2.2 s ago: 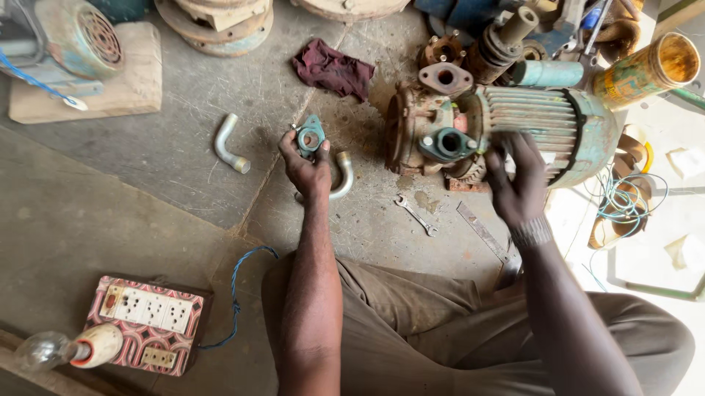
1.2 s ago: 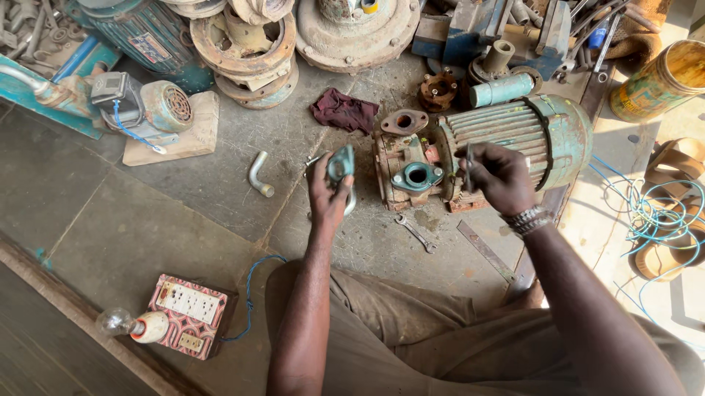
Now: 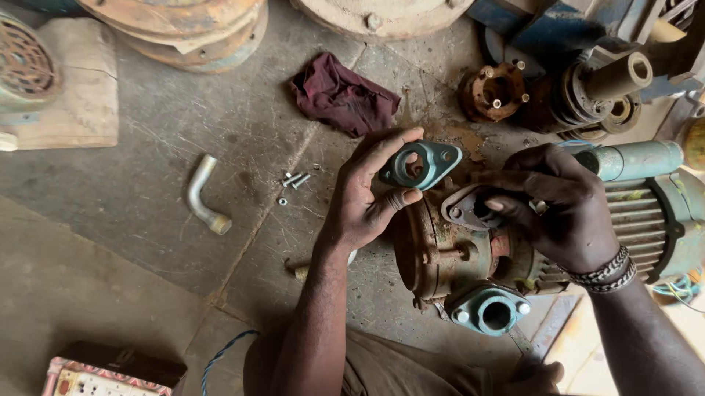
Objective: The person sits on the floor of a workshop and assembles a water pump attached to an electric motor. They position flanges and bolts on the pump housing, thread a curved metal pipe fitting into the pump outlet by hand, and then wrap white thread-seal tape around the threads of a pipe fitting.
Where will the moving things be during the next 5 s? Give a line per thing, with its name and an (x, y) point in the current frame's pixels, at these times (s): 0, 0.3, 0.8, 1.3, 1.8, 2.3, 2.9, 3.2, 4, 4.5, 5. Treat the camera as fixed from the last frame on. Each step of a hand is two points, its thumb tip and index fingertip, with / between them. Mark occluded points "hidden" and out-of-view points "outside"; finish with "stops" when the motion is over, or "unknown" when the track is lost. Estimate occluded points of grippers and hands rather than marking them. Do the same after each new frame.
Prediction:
teal oval flange: (420, 164) (416, 168) (426, 166) (501, 211) (489, 206) (492, 208) (489, 211) (483, 204) stops
dark oval gasket: (474, 207) (485, 215) (476, 226) hidden hidden hidden hidden hidden hidden hidden hidden
steel hex bolt: (291, 180) (291, 180) (291, 180) (291, 180) (291, 180) (291, 180) (291, 180) (291, 180) (343, 164) (381, 152) (470, 191)
steel hex bolt: (301, 181) (301, 181) (301, 181) (301, 181) (301, 181) (301, 181) (301, 181) (301, 181) (349, 177) (383, 173) (399, 173)
small steel nut: (286, 175) (286, 175) (286, 175) (286, 175) (286, 175) (286, 175) (286, 175) (286, 175) hidden hidden (464, 192)
left hand: (420, 197)/(411, 135) (414, 201)/(414, 144) (414, 207)/(403, 149) (496, 258)/(471, 187) (486, 259)/(466, 184) (457, 253)/(441, 192) (456, 248)/(445, 213) (390, 190)/(388, 166) (304, 164)/(300, 155) (384, 158)/(383, 144) (463, 187)/(468, 174)
right hand: (491, 214)/(495, 175) (501, 245)/(504, 186) (493, 258)/(501, 201) (504, 255)/(518, 196) (491, 265)/(506, 199) (500, 255)/(508, 204) (507, 246)/(508, 201) (495, 245)/(499, 179) (532, 171)/(527, 157) (559, 151)/(565, 137) (476, 213)/(487, 191)

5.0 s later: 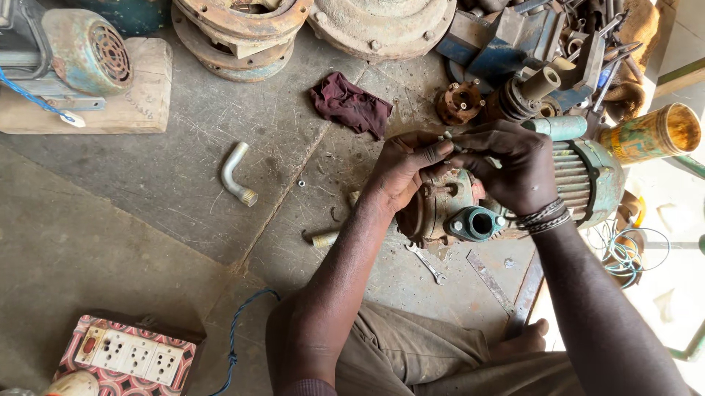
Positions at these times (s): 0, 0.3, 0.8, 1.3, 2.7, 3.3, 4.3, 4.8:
steel hex bolt: (397, 141) (407, 135) (405, 131) (408, 130) (493, 147) (490, 148) hidden hidden
small steel nut: (446, 135) (399, 116) (394, 114) (396, 113) hidden (421, 135) hidden hidden
left hand: (444, 146)/(446, 142) (411, 123)/(411, 123) (405, 118)/(404, 119) (407, 117)/(407, 117) (422, 130)/(422, 120) (424, 142)/(424, 129) (448, 160)/(431, 140) (449, 158)/(444, 145)
right hand: (455, 159)/(461, 140) (466, 144)/(465, 140) (457, 137)/(453, 138) (450, 149)/(453, 142) (507, 142)/(505, 137) (500, 152)/(495, 139) (459, 150)/(461, 143) (462, 149)/(462, 144)

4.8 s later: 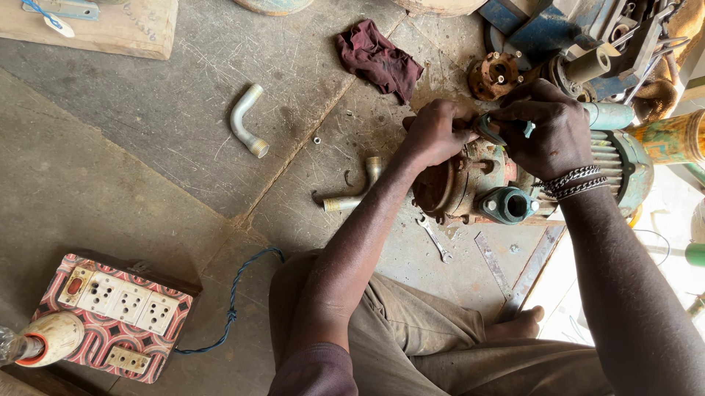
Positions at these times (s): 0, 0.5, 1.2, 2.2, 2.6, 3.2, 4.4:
left hand: (477, 134)/(474, 119) (482, 134)/(475, 118) (481, 133)/(466, 120) (476, 141)/(462, 125) (473, 138)/(470, 92) (473, 132)/(482, 86) (324, 121)/(317, 120)
right hand: (499, 124)/(501, 118) (495, 124)/(503, 119) (496, 123)/(498, 119) (495, 121)/(498, 118) (497, 122)/(496, 118) (498, 124)/(497, 118) (478, 122)/(485, 111)

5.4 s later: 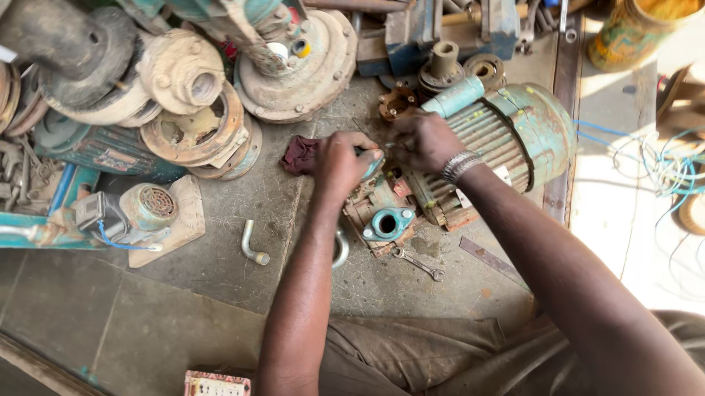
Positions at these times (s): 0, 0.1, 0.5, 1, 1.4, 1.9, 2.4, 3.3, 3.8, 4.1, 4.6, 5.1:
left hand: (378, 152)/(374, 148) (376, 156)/(370, 152) (365, 160)/(360, 156) (364, 158)/(360, 155) (370, 156)/(357, 139) (379, 154)/(368, 127) (384, 153)/(368, 126) (384, 155)/(367, 127) (383, 154)/(368, 129) (387, 154)/(370, 126) (386, 154)/(368, 128) (384, 153)/(359, 126)
right hand: (396, 150)/(394, 139) (389, 157)/(388, 144) (382, 164)/(379, 148) (385, 165)/(375, 144) (382, 163)/(376, 135) (388, 167)/(385, 144) (394, 164)/(389, 152) (392, 169)/(386, 149) (389, 171)/(387, 147) (392, 165)/(387, 148) (391, 168)/(382, 144) (390, 164)/(376, 128)

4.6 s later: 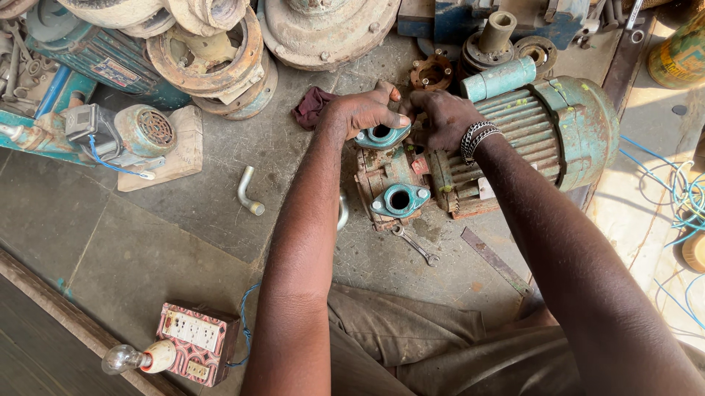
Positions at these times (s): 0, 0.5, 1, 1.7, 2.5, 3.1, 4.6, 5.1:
left hand: (410, 126)/(395, 93) (408, 125)/(386, 89) (405, 126)/(383, 90) (403, 127)/(382, 86) (404, 126)/(386, 87) (405, 126)/(388, 86) (406, 125)/(385, 74) (417, 119)/(395, 68)
right hand: (412, 142)/(409, 114) (413, 137)/(407, 95) (411, 138)/(409, 97) (414, 141)/(404, 90) (412, 136)/(409, 94) (413, 141)/(406, 104) (412, 141)/(396, 91) (423, 132)/(407, 91)

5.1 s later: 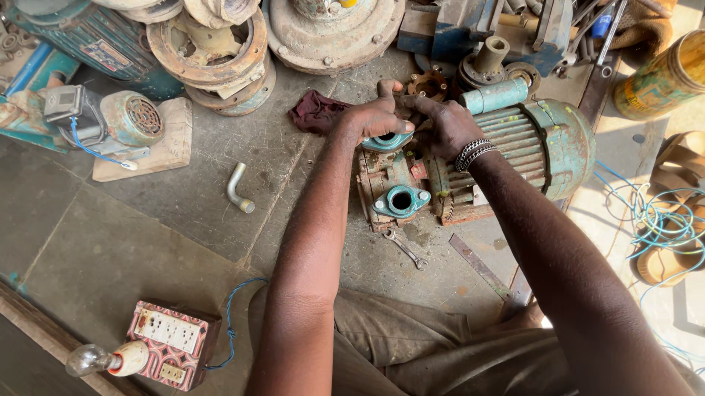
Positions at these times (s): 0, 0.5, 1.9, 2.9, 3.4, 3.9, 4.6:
curved metal pipe fitting: (232, 190) (232, 190) (232, 190) (347, 125) (396, 114) (386, 120) (388, 118)
left hand: (413, 130)/(394, 80) (379, 122)/(360, 90) (372, 120)/(362, 104) (378, 127)/(363, 108) (432, 147)/(411, 107) stops
right hand: (419, 141)/(407, 102) (426, 136)/(417, 116) (427, 132)/(437, 125) (391, 141)/(389, 111) (441, 113)/(437, 100) (433, 123)/(421, 107) (421, 122)/(420, 108)

